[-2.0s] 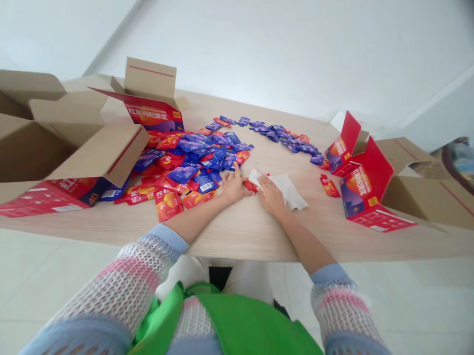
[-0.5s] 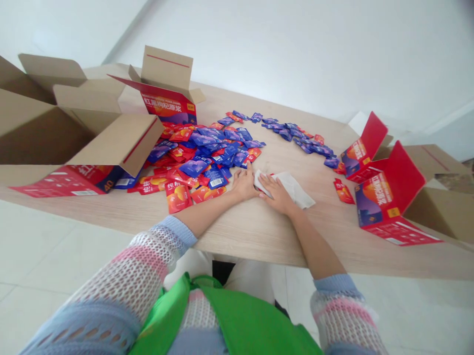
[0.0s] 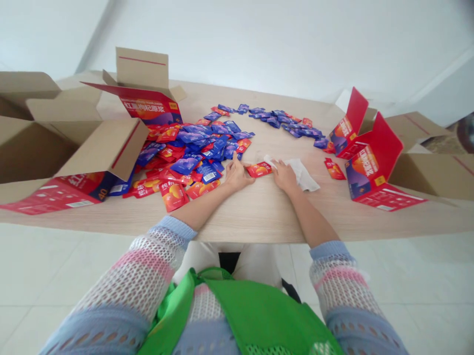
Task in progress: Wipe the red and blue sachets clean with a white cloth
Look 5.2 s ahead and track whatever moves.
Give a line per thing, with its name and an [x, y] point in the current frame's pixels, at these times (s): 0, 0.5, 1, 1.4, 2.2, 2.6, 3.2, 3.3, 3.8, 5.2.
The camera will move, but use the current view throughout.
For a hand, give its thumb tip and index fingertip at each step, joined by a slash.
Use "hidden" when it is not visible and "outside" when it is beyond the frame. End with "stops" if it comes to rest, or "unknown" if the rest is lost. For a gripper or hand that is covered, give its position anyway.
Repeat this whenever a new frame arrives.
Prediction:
white cloth: [299, 174] [280, 175] [278, 175] [300, 176] [276, 172] [296, 177] [285, 176] [280, 174] [272, 171] [274, 170]
red sachet: [259, 170] [251, 174] [260, 171] [268, 173] [259, 161] [263, 178] [254, 175] [251, 175] hidden hidden
left hand: [254, 179]/[239, 149] [252, 180]/[239, 151] [254, 184]/[250, 156] [256, 177]/[260, 173] [247, 163]/[250, 167] [253, 173]/[258, 177] [248, 174]/[250, 164] stops
right hand: [274, 167]/[271, 160] [254, 178]/[250, 168] [265, 176]/[263, 182] [301, 163]/[299, 171] [256, 176]/[250, 161] [269, 168]/[266, 162] [260, 176]/[257, 165] [256, 179]/[251, 166] [250, 183]/[243, 171] [254, 181]/[245, 169]

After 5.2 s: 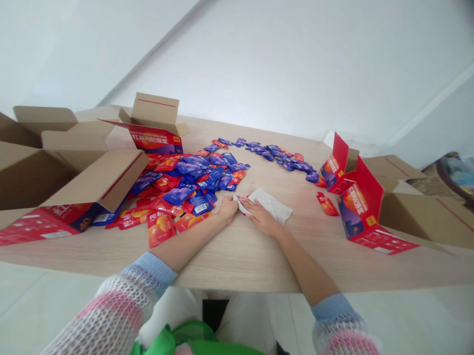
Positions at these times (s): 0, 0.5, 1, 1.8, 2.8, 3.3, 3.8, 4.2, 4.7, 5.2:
white cloth: [268, 205] [283, 203] [264, 203] [265, 206] [266, 204] [284, 203] [274, 203] [294, 208] stops
red sachet: hidden hidden hidden hidden hidden [247, 200] [243, 205] [248, 201] [207, 151] hidden
right hand: [247, 215]/[239, 202] [258, 203]/[257, 191] [243, 213]/[236, 200] [242, 217]/[236, 202] [245, 214]/[236, 206] [261, 203]/[257, 193] [252, 211]/[247, 197] [267, 206]/[265, 195] stops

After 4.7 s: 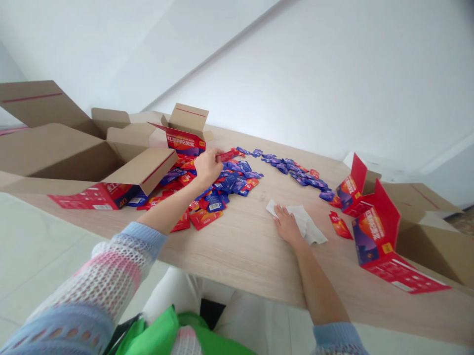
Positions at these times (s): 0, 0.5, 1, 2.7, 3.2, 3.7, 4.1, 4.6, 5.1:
white cloth: [302, 222] [302, 222] hidden hidden [300, 222] [304, 245] [291, 224] [284, 217] [289, 210]
blue sachet: hidden hidden hidden hidden hidden [275, 213] [267, 205] stops
blue sachet: hidden hidden hidden hidden hidden [252, 214] [244, 207] [249, 201] [249, 201]
left hand: [217, 158]/[222, 153] [204, 166]/[206, 166] [210, 158]/[211, 158] [317, 187]/[313, 181] unknown

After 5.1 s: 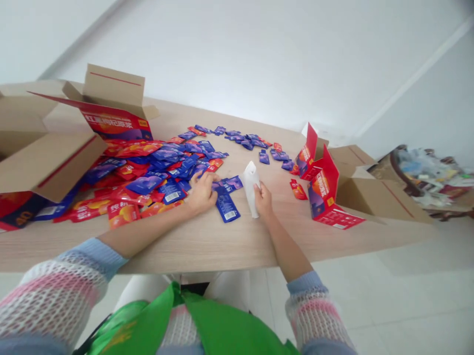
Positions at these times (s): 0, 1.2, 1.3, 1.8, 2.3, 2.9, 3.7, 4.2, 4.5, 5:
white cloth: [251, 187] [237, 197] [241, 194] [245, 197] [237, 197] [244, 195] [225, 194] [241, 187] [247, 184] [230, 195]
blue sachet: [227, 206] [217, 218] [219, 215] [222, 211] [223, 214] [222, 211] [220, 210] [221, 209] [222, 203] [222, 210]
left hand: [215, 194]/[221, 183] [213, 225]/[227, 202] [213, 226]/[228, 200] [219, 220]/[223, 184] [222, 218]/[215, 179] [220, 220]/[214, 178] [217, 214]/[211, 178] [213, 215]/[223, 200] [216, 228]/[223, 218] [225, 227]/[224, 216]
right hand: [254, 186]/[250, 181] [228, 204]/[219, 202] [233, 201]/[225, 197] [228, 205]/[224, 196] [229, 205]/[224, 202] [226, 207]/[220, 199] [218, 203]/[212, 201] [252, 177]/[247, 175] [250, 178]/[247, 176] [222, 208]/[213, 204]

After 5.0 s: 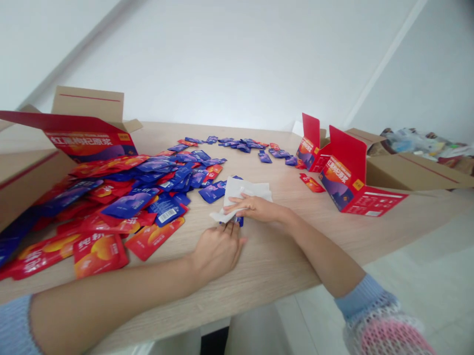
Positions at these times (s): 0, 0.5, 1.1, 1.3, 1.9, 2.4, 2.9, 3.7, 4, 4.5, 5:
white cloth: [243, 196] [252, 183] [256, 191] [259, 190] [254, 196] [272, 187] [257, 190] [252, 196] [259, 196] [244, 193] [266, 188]
blue sachet: [236, 219] [235, 207] [232, 213] [233, 210] [233, 202] [232, 201] [233, 208] [236, 214] [232, 204] stops
left hand: [245, 239]/[239, 226] [242, 232]/[237, 230] [243, 229]/[238, 228] [242, 229]/[237, 228] [241, 226]/[234, 229] [241, 216]/[229, 227] [239, 213]/[228, 225] [243, 228]/[233, 233] [244, 231]/[234, 235] [241, 223]/[230, 232] [241, 223]/[230, 232]
right hand: [236, 214]/[224, 213] [250, 189]/[240, 183] [236, 208]/[225, 200] [241, 202]/[231, 193] [254, 209]/[233, 214] [265, 194]/[246, 190] [254, 201]/[233, 201] [247, 211]/[225, 213] [263, 207]/[242, 213] [260, 197]/[239, 199] [259, 197]/[241, 191]

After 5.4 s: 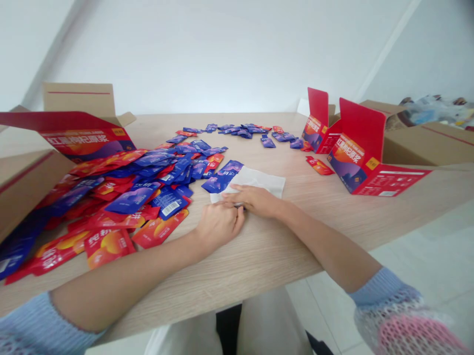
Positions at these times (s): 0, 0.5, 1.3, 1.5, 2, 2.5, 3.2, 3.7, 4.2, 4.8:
white cloth: [253, 183] [274, 174] [251, 185] [263, 179] [263, 179] [244, 195] [263, 175] [257, 184] [241, 198] [256, 193]
blue sachet: [236, 195] [236, 196] [219, 202] [230, 202] [229, 198] [221, 201] [232, 202] [229, 206] [217, 210] [231, 210]
left hand: [243, 210]/[233, 219] [244, 213]/[232, 202] [219, 199]/[224, 188] [221, 201]/[231, 193] [217, 196]/[226, 189] [223, 197]/[222, 186] [222, 199]/[224, 186] [219, 191]/[221, 189] [224, 199]/[227, 191] [230, 202]/[227, 189]
right hand: [240, 199]/[223, 197] [254, 185]/[246, 176] [227, 208]/[213, 193] [242, 192]/[229, 188] [243, 192]/[229, 186] [246, 205]/[227, 217] [264, 175]/[252, 171] [238, 198]/[224, 199] [235, 218]/[225, 227] [251, 205]/[241, 207]

